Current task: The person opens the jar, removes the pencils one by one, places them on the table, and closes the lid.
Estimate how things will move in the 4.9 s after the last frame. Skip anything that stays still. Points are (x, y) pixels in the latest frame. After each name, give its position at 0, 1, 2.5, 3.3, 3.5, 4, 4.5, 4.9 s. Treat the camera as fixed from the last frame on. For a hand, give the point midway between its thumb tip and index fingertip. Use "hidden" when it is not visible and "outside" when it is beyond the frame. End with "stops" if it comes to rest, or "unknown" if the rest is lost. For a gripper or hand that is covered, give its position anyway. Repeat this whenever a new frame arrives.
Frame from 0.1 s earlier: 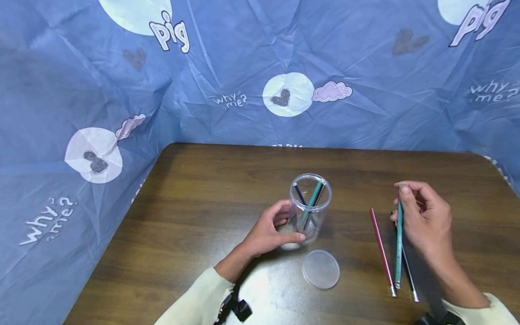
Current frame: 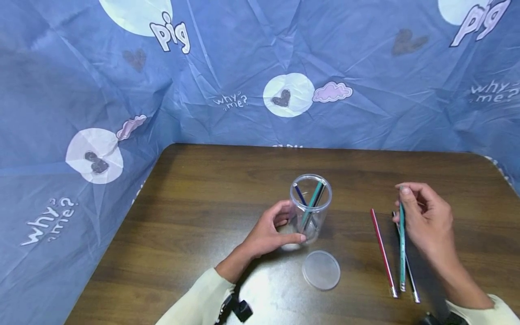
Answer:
teal pencil: (402, 241) (432, 252) (441, 268) (431, 264) (426, 262) stops
right hand: (388, 187) (409, 196) (415, 213) (408, 214) (407, 214) (407, 214) (409, 213) (408, 204)

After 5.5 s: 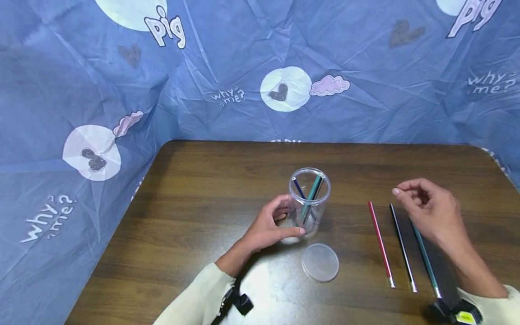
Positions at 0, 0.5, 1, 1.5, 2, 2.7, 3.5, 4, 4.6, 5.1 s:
right hand: (388, 189) (373, 189) (356, 189) (339, 186) (327, 181) (303, 178) (294, 185) (294, 187) (291, 183) (290, 184)

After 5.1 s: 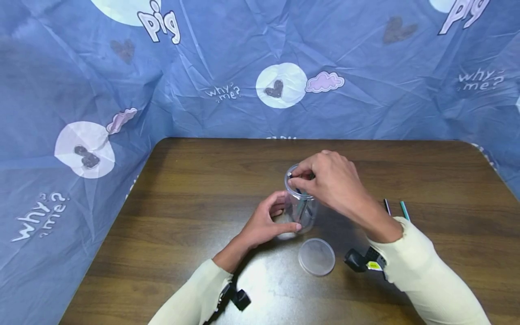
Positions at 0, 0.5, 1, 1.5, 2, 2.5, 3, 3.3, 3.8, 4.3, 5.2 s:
dark blue pencil: (301, 196) (298, 192) (294, 185) (296, 180) (302, 171) (303, 168) (309, 163) (314, 160) (332, 150) (360, 140) (389, 143)
right hand: (286, 180) (290, 175) (291, 168) (295, 161) (301, 148) (302, 143) (310, 136) (320, 130) (350, 118) (387, 109) (422, 109)

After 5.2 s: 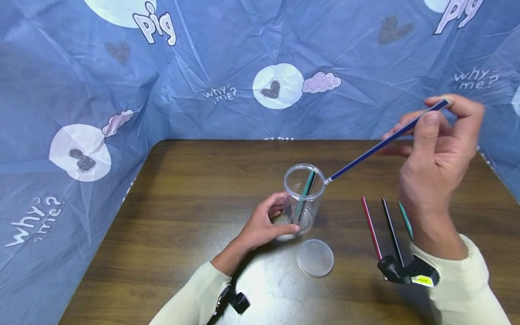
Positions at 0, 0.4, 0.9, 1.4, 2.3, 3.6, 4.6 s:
dark blue pencil: (386, 143) (390, 153) (391, 175) (401, 188) (437, 201) (452, 234) (441, 241)
right hand: (419, 109) (422, 117) (413, 138) (416, 149) (442, 157) (432, 185) (417, 198)

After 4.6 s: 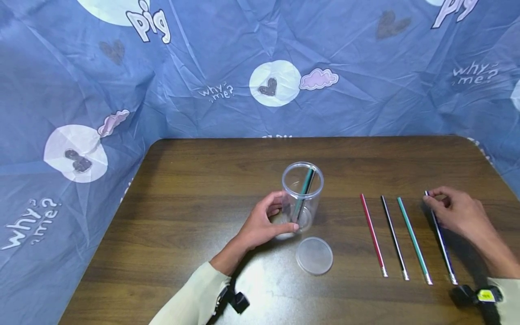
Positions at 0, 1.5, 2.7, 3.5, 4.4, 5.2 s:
dark blue pencil: (440, 237) (435, 239) hidden (424, 225) stops
right hand: (416, 194) (409, 201) (364, 183) (320, 173) (309, 173) (308, 166)

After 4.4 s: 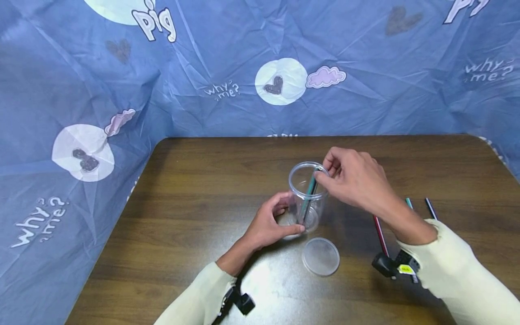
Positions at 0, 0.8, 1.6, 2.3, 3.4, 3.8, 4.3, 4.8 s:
black pencil: (312, 193) (315, 187) (316, 176) (320, 168) (329, 165) (338, 160) (356, 157) (376, 153)
right hand: (316, 173) (315, 166) (314, 154) (319, 144) (332, 139) (343, 133) (371, 127) (403, 117)

